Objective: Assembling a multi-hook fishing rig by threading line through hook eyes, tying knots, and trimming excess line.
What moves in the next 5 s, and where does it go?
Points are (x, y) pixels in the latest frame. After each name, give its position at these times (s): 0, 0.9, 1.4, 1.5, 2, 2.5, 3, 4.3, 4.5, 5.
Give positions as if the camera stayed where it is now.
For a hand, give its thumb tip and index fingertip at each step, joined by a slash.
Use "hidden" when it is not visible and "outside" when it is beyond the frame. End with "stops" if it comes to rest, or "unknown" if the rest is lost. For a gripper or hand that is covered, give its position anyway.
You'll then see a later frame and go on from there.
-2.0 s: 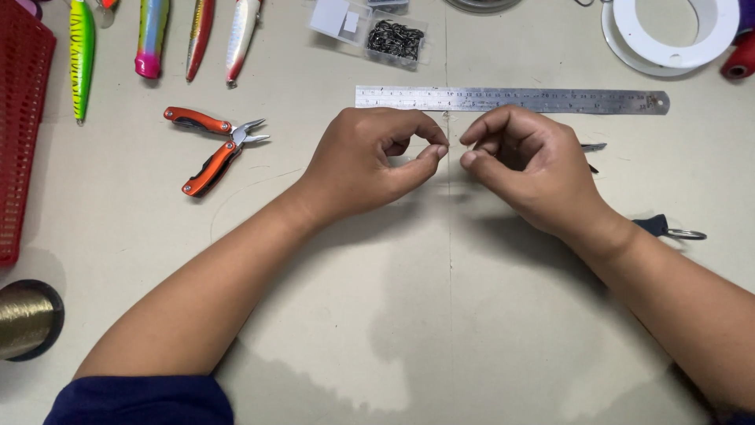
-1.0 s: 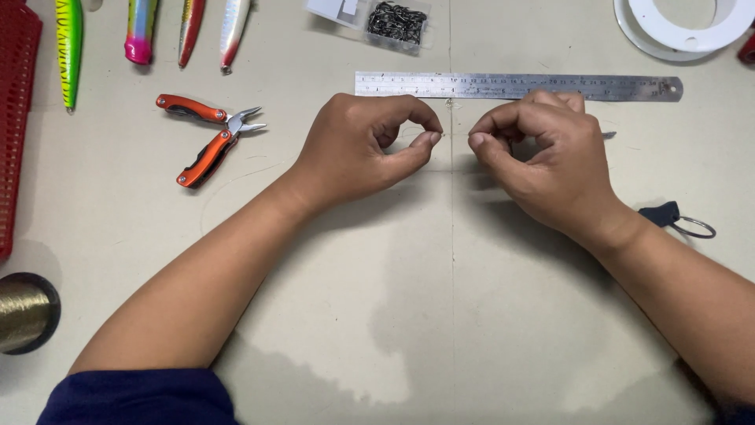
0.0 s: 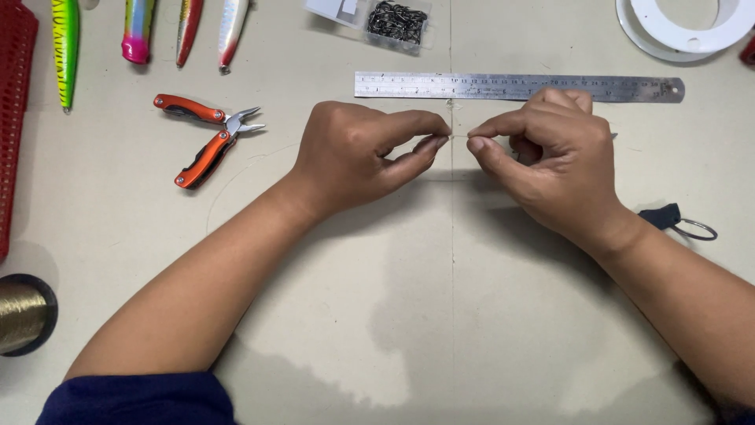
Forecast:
clear fishing line rig with hooks: (459, 136) (457, 132) (459, 130) (461, 126) (454, 135) (460, 129) (448, 124) (427, 163) (429, 155) (495, 177)
left hand: (433, 131)/(439, 139) (420, 133)/(442, 122) (428, 128)/(435, 134) (432, 127)/(421, 149) (431, 125)/(395, 153) (422, 119)/(389, 156) (417, 109)/(378, 149) (396, 98)/(370, 142) (400, 93)/(357, 132) (370, 33)/outside
right hand: (474, 138)/(482, 144) (475, 138)/(475, 149) (485, 126)/(477, 131) (492, 124)/(478, 129) (468, 140)/(470, 137) (481, 136)/(476, 135) (479, 131)/(464, 130) (459, 180)/(445, 186) (454, 172)/(443, 169) (485, 123)/(471, 127)

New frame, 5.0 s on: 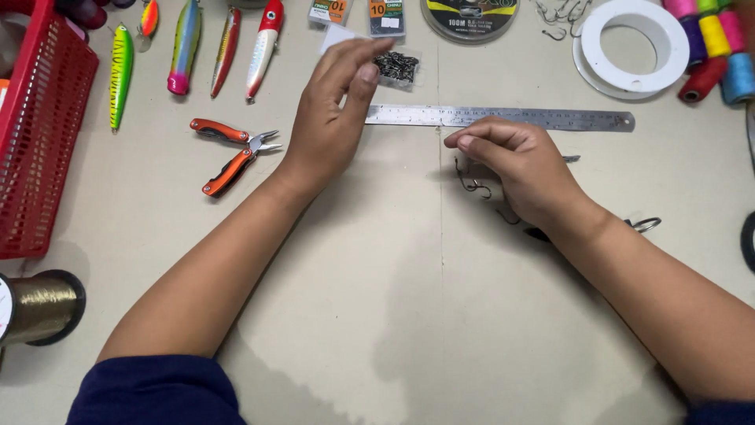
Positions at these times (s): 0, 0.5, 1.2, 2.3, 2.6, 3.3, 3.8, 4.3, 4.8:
clear fishing line rig with hooks: (472, 185) (472, 184) (469, 184) (460, 184) (458, 185) (446, 174) (445, 177) (444, 181) (444, 184)
metal nail clipper: (570, 159) (570, 159) (570, 159) (570, 159) (570, 159) (570, 159) (570, 159) (570, 159) (553, 157)
left hand: (369, 69)/(391, 44) (421, 119)/(428, 98) (441, 138)/(456, 128) (430, 141)/(438, 137) (432, 139)/(440, 136) (424, 132)/(426, 136) (421, 133)/(419, 138) (424, 141)/(417, 145) (423, 134)/(410, 145)
right hand: (462, 141)/(452, 145) (461, 144)/(449, 142) (461, 131)/(453, 130) (502, 117)/(488, 128) (500, 120)/(489, 131) (463, 130)/(456, 134) (449, 144)/(447, 152) (453, 147)/(446, 154) (559, 174)/(561, 152)

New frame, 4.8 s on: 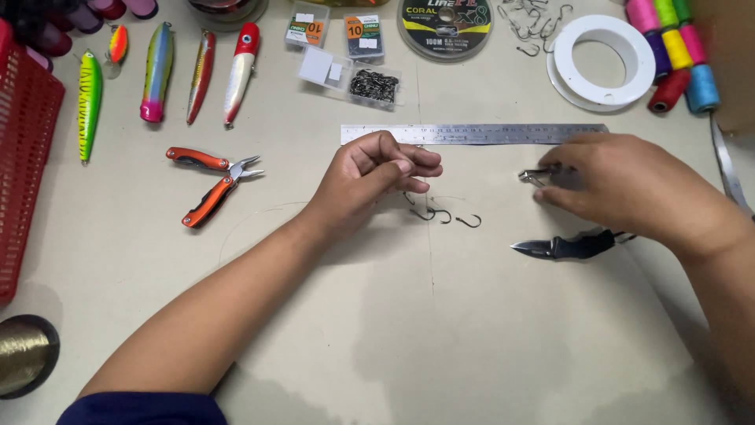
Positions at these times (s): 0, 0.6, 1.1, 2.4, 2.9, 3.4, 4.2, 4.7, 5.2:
clear fishing line rig with hooks: (433, 211) (431, 210) (430, 209) (428, 209) (428, 208) (427, 207) (420, 215) (420, 206) (444, 146)
metal nail clipper: (538, 176) (484, 154) (443, 175) (436, 174) (437, 177) (518, 114) hidden hidden (549, 163)
left hand: (409, 162)/(397, 174) (413, 171)/(403, 180) (416, 178)/(404, 183) (419, 178)/(405, 186) (420, 179)/(407, 186) (413, 168)/(403, 179) (391, 146)/(393, 144) (369, 128)/(369, 136) (365, 125)/(365, 133)
right hand: (544, 193)/(544, 169) (502, 156)/(496, 141) (461, 174)/(452, 164) (448, 168)/(448, 164) (448, 172)/(450, 167) (531, 125)/(532, 105) (470, 206)/(465, 193) (503, 195)/(503, 192) (575, 134)/(578, 141)

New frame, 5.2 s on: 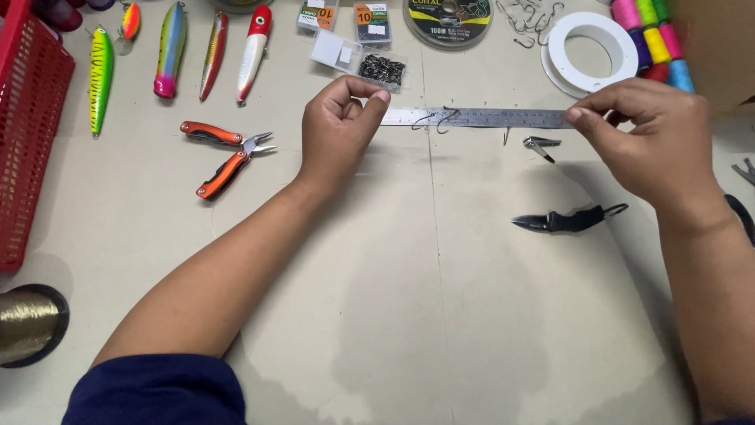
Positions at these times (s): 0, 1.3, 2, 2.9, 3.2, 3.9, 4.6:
clear fishing line rig with hooks: (454, 118) (479, 154) (452, 160) (499, 142) (491, 146) (490, 138) (491, 138)
left hand: (382, 95)/(381, 103) (429, 141)/(429, 144) (439, 179)/(439, 175) outside (343, 1)/(351, 5) (369, 37)/(385, 43) (380, 43)/(381, 53)
right hand: (572, 108)/(575, 114) (578, 138)/(574, 123) (460, 127)/(452, 131) (438, 186)/(437, 188) stops

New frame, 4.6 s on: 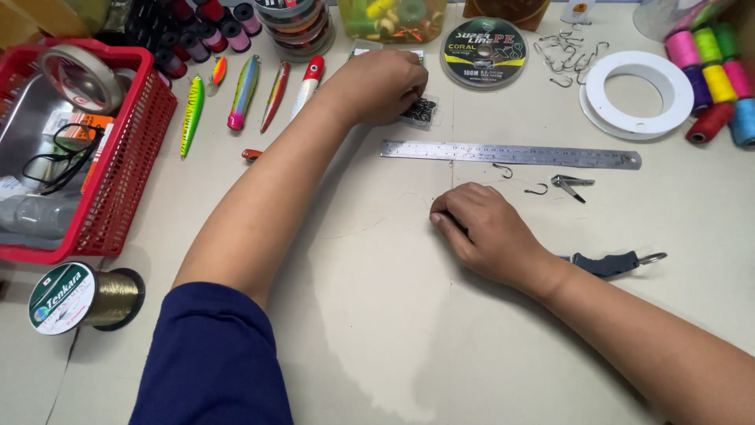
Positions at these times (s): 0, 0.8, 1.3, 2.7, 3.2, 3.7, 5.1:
clear fishing line rig with hooks: (495, 178) (439, 210) (436, 213) (436, 213) (434, 212) (436, 209) (433, 205)
small black fishing hook: hidden (422, 171) (422, 176) (425, 178) (423, 179) (423, 180) (433, 189)
left hand: (406, 89)/(407, 97) (414, 167)/(423, 154) (415, 173)/(425, 163) (416, 176)/(426, 167) (416, 176)/(426, 167) (416, 175)/(426, 167) (421, 191)/(430, 180)
right hand: (439, 217)/(438, 219) (446, 196)/(442, 196) (446, 189)/(440, 197) (445, 188)/(441, 195) (444, 188)/(442, 194) (444, 187)/(442, 193) (441, 206)/(437, 188)

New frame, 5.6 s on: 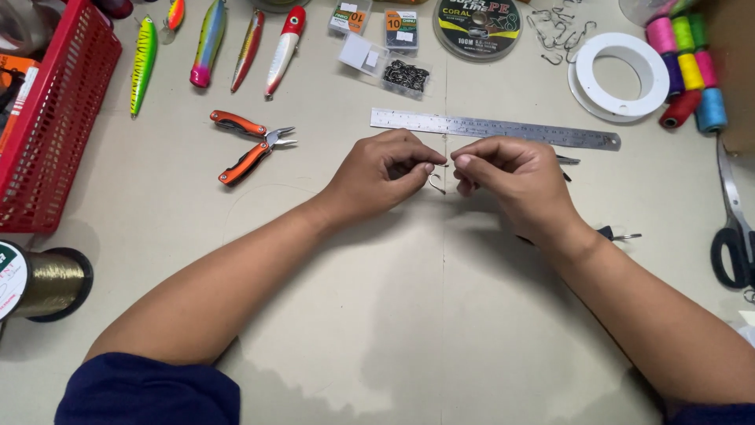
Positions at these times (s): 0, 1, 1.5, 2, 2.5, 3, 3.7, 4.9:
left hand: (428, 166)/(439, 157) (431, 162)/(432, 159) (433, 162)/(439, 154) (432, 165)/(444, 147) (435, 166)/(439, 155) (436, 170)/(439, 159) (433, 169)/(438, 160) (433, 179)/(435, 173)
right hand: (460, 162)/(454, 159) (462, 175)/(455, 169) (468, 159)/(462, 153) (464, 151)/(462, 142) (465, 151)/(463, 142) (463, 153)/(458, 146) (463, 152)/(461, 145) (460, 156)/(455, 149)

